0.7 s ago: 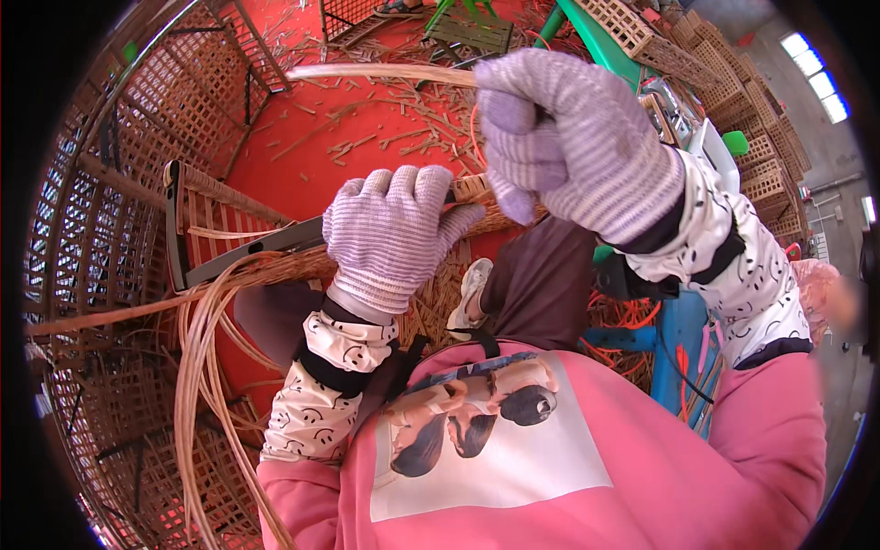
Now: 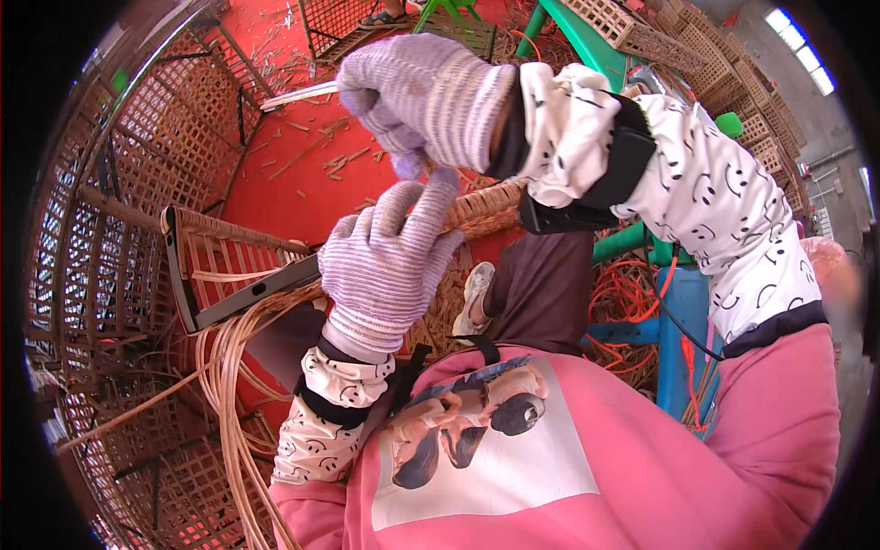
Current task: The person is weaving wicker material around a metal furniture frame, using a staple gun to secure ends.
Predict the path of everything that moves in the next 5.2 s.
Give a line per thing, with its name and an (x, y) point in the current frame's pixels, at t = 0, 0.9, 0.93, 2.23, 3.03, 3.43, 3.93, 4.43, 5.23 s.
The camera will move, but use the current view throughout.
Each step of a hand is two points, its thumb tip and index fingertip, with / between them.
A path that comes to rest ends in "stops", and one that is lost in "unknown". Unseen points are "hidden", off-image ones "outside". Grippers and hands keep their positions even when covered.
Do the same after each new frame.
black metal frame with woven wicker: (419, 227) (411, 219) (411, 217) (424, 236) (391, 242) (394, 247) (407, 249) (388, 244) (399, 259)
flat tan wicker weaving strips: (319, 92) (446, 195) (444, 192) hidden (371, 198) (427, 253) (426, 219) (389, 210) (430, 273)
left hand: (451, 234)/(445, 178) (420, 226)/(409, 201) (420, 238)/(408, 215) (482, 210)/(475, 201) (446, 293)/(402, 242) (477, 266)/(462, 274) (418, 179)/(393, 189) (424, 284)/(398, 244) (419, 326)/(413, 332)
right hand: (333, 115)/(349, 127) (449, 215)/(438, 185) (448, 214)/(436, 183) (445, 217)/(430, 185) (439, 233)/(425, 202) (441, 236)/(426, 205) (436, 258)/(437, 207) (437, 246)/(426, 211) (440, 260)/(398, 228)

